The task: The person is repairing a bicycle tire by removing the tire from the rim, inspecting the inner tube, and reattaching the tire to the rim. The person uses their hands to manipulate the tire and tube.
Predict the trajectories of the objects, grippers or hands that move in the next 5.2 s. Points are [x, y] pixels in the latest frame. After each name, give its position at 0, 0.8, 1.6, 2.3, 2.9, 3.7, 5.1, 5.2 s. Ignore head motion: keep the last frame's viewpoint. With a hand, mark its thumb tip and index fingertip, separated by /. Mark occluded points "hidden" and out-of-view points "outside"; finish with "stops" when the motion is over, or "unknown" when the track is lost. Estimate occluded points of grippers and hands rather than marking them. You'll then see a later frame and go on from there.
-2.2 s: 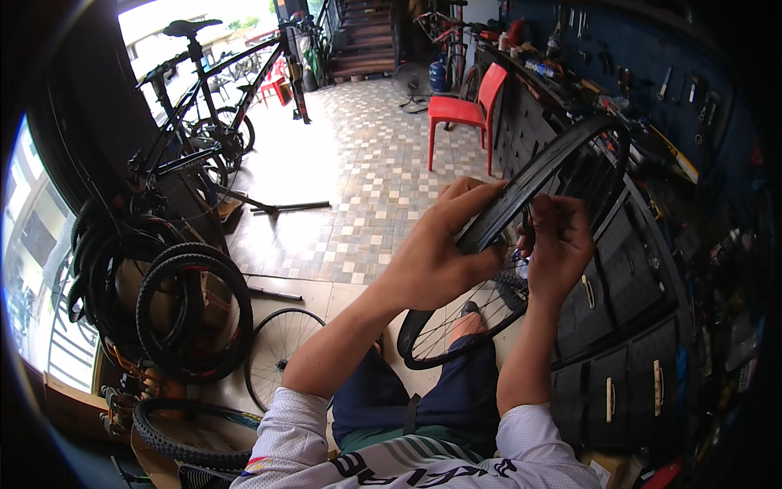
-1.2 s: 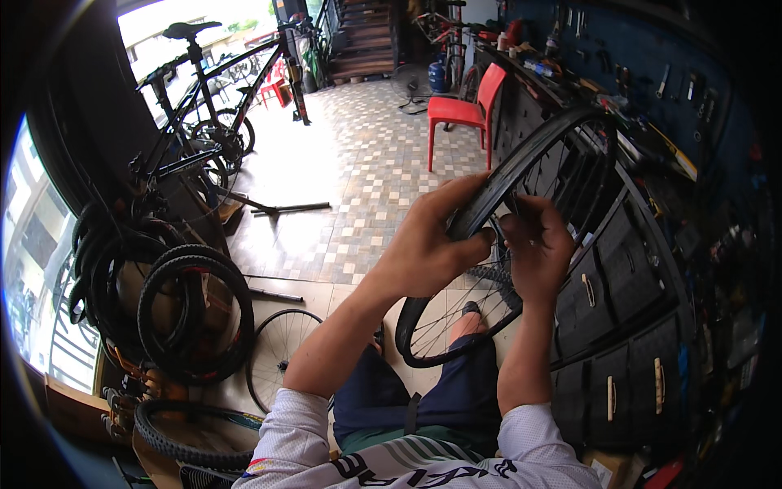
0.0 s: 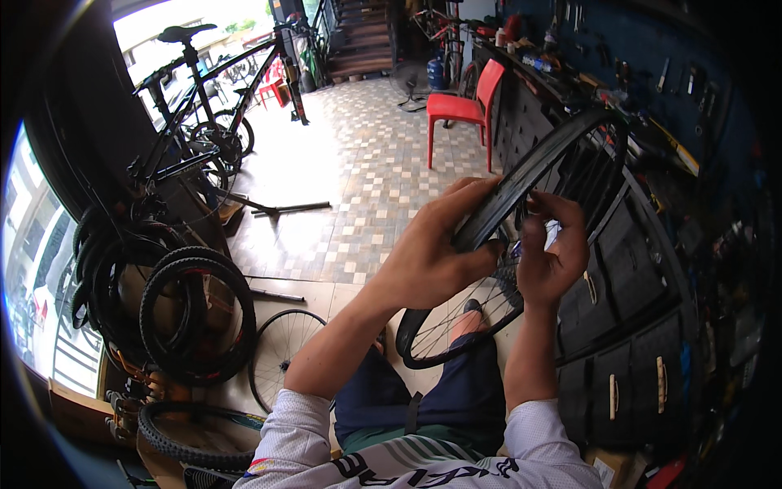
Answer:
black spoked bicycle wheel with purple hub: [517, 242] [510, 238] [513, 238] [531, 234] [539, 235] [519, 220] stops
small metal spoke wrench: [523, 213] [511, 204] [513, 209] [506, 204] [516, 209] [557, 175] [490, 176] [487, 175]
left hand: [492, 252]/[498, 186] [486, 246]/[491, 186] [484, 248]/[490, 184] [483, 252]/[494, 194] [491, 250]/[504, 183] [443, 269]/[464, 209] [472, 224]/[475, 164] [461, 224]/[465, 158]
right hand: [519, 216]/[537, 194] [516, 209]/[523, 187] [497, 218]/[527, 191] [524, 200]/[518, 183] [508, 216]/[529, 192] [560, 191]/[561, 183] [501, 180]/[506, 168] [466, 199]/[502, 169]

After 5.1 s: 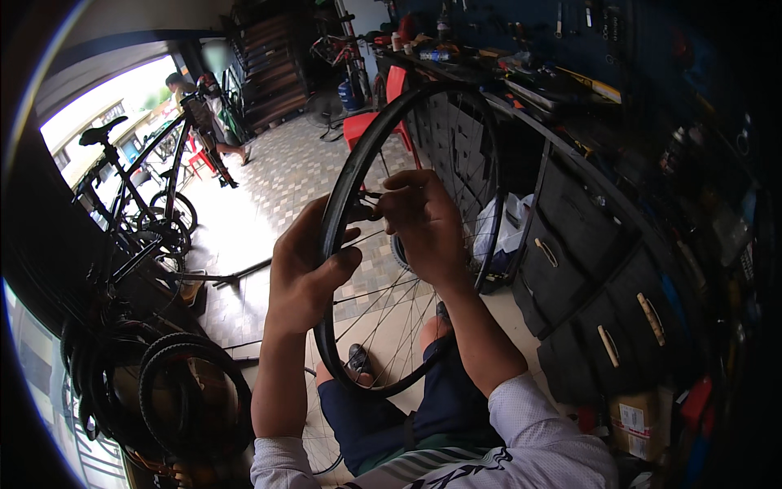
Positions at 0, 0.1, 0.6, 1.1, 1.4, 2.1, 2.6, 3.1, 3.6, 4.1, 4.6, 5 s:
black spoked bicycle wheel with purple hub: [413, 238] [412, 238] [414, 238] [404, 240] [407, 241] [408, 241] [408, 241] [410, 241] [411, 242] [409, 247] [409, 255] [399, 256]
small metal spoke wrench: [371, 200] [366, 201] [382, 209] [369, 212] [384, 218] [382, 212] [386, 215] [385, 214] [390, 213] [397, 201] stops
left hand: [356, 257]/[350, 196] [348, 260]/[341, 193] [362, 279]/[367, 212] [347, 274]/[349, 203] [359, 283]/[359, 211] [359, 273]/[354, 207] [364, 277]/[360, 209] [365, 278]/[362, 212] [364, 277]/[361, 208] [373, 263]/[367, 198] [382, 271]/[376, 205] [375, 273]/[369, 202]
right hand: [381, 201]/[388, 185] [353, 233]/[380, 190] [387, 201]/[398, 198] [361, 235]/[381, 198] [388, 197]/[388, 202] [372, 225]/[383, 196] [368, 240]/[383, 198] [379, 225]/[391, 189] [369, 241]/[380, 210] [400, 204]/[396, 203] [401, 228]/[400, 188] [406, 202]/[396, 184]

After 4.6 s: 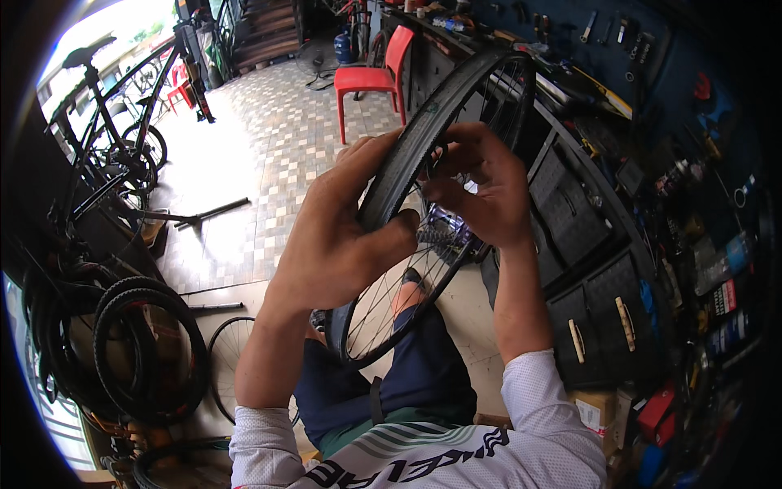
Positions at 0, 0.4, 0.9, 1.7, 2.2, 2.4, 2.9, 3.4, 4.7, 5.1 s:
black spoked bicycle wheel with purple hub: [437, 210] [427, 210] [414, 203] [421, 191] [415, 194] [421, 195] [428, 198] [405, 210] [404, 232] [395, 233]
small metal spoke wrench: [436, 154] [430, 151] [410, 149] [406, 153] [405, 148] [411, 151] [419, 148] [420, 155] [448, 167] hidden
left hand: [405, 225]/[406, 147] [396, 225]/[399, 142] [374, 219]/[377, 132] [361, 226]/[374, 128] [361, 217]/[365, 130] [366, 217]/[375, 129] [382, 215]/[392, 133] [381, 220]/[381, 133] [399, 229]/[404, 137] [400, 226]/[403, 129]
right hand: [428, 179]/[433, 135] [439, 151]/[428, 130] [416, 199]/[440, 140] [466, 236]/[475, 245] [467, 239]/[479, 234] [473, 243]/[480, 233] [419, 200]/[454, 148] [428, 154]/[429, 146] [458, 156]/[464, 138] [434, 168]/[454, 139]

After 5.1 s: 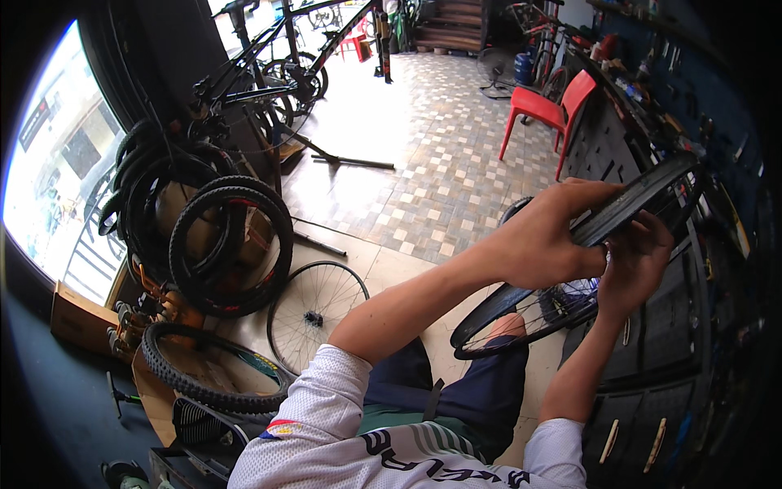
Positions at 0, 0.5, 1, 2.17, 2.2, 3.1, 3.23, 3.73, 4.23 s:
black spoked bicycle wheel with purple hub: [582, 267] [582, 268] [585, 269] [583, 269] [583, 270] [579, 268] [583, 271] [615, 260] [625, 262]
left hand: [591, 263]/[619, 189] [595, 266]/[621, 195] [595, 258]/[624, 189] [597, 261]/[622, 191] [598, 261]/[623, 191] [608, 269]/[630, 196] [604, 270]/[631, 198] [593, 256]/[613, 198] [592, 253]/[613, 197]
right hand: [617, 229]/[638, 214] [627, 226]/[634, 216] [637, 220]/[640, 214] [643, 219]/[644, 211] [643, 219]/[643, 211] [635, 227]/[645, 215] [637, 233]/[649, 219] [601, 227]/[633, 211] [603, 224]/[615, 212]

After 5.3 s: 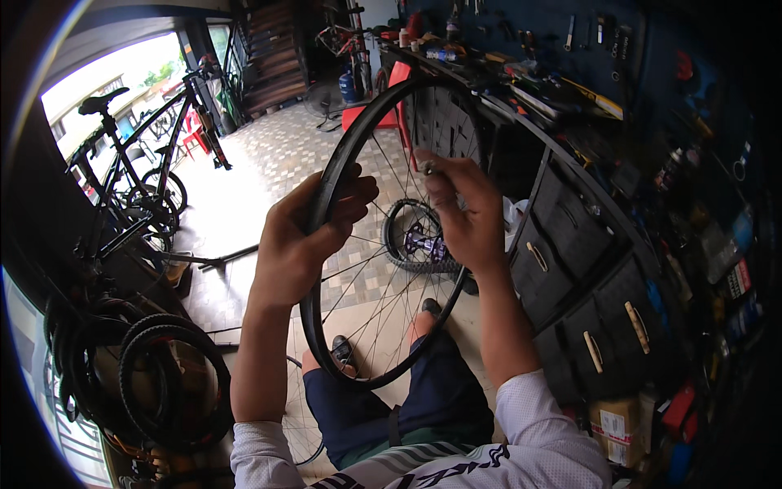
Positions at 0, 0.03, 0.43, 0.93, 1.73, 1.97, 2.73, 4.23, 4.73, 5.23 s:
black spoked bicycle wheel with purple hub: [397, 232] [399, 232] [398, 231] [396, 230] [409, 231] stops
small metal spoke wrench: [428, 169] [417, 176] [360, 181] [353, 189] [365, 196] [372, 200] [376, 204] [378, 204] [377, 200] [386, 201]
left hand: [344, 229]/[354, 171] [345, 227]/[354, 171] [339, 226]/[342, 170] [339, 230]/[343, 174] [341, 240]/[347, 178] [346, 243]/[347, 180] [352, 244]/[352, 181] [354, 247]/[353, 185] [353, 247]/[351, 186] [358, 243]/[357, 183]
right hand: [427, 182]/[423, 157] [419, 186]/[415, 160] [369, 200]/[368, 171] [357, 200]/[353, 182] [364, 213]/[381, 187] [378, 194]/[387, 192] [375, 220]/[387, 187] [367, 229]/[385, 194] [377, 206]/[384, 190] [386, 198]/[387, 193]

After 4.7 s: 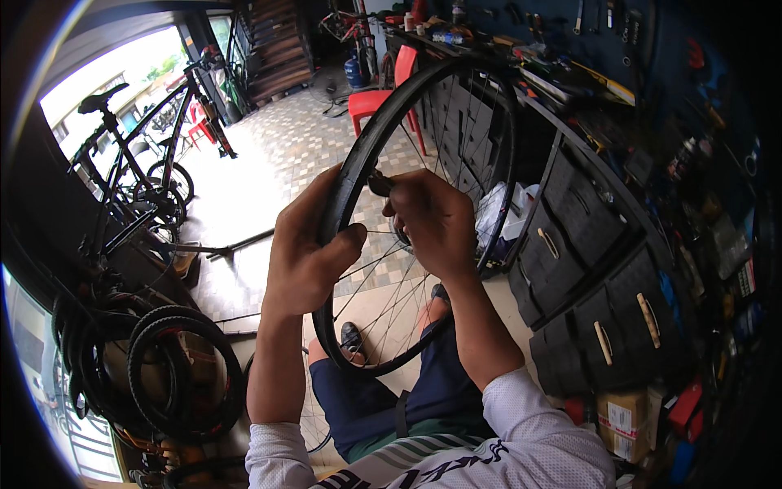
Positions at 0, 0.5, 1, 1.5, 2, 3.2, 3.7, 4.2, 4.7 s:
small metal spoke wrench: [381, 185] [391, 185] [394, 185] [396, 184] [398, 186] [376, 171] [371, 179] [395, 178] [396, 181]
left hand: [356, 235]/[354, 170] [361, 231]/[360, 168] [364, 231]/[364, 171] [369, 237]/[367, 173] [371, 230]/[371, 167] [348, 237]/[355, 161] [341, 240]/[347, 170] [358, 237]/[359, 175] [361, 237]/[363, 171]
right hand: [382, 191]/[389, 174] [391, 182]/[392, 177] [404, 173]/[406, 173] [405, 184]/[406, 175] [379, 221]/[401, 177] [384, 180]/[388, 161] [370, 191]/[376, 166] [395, 161]/[404, 160] [400, 165]/[406, 152]

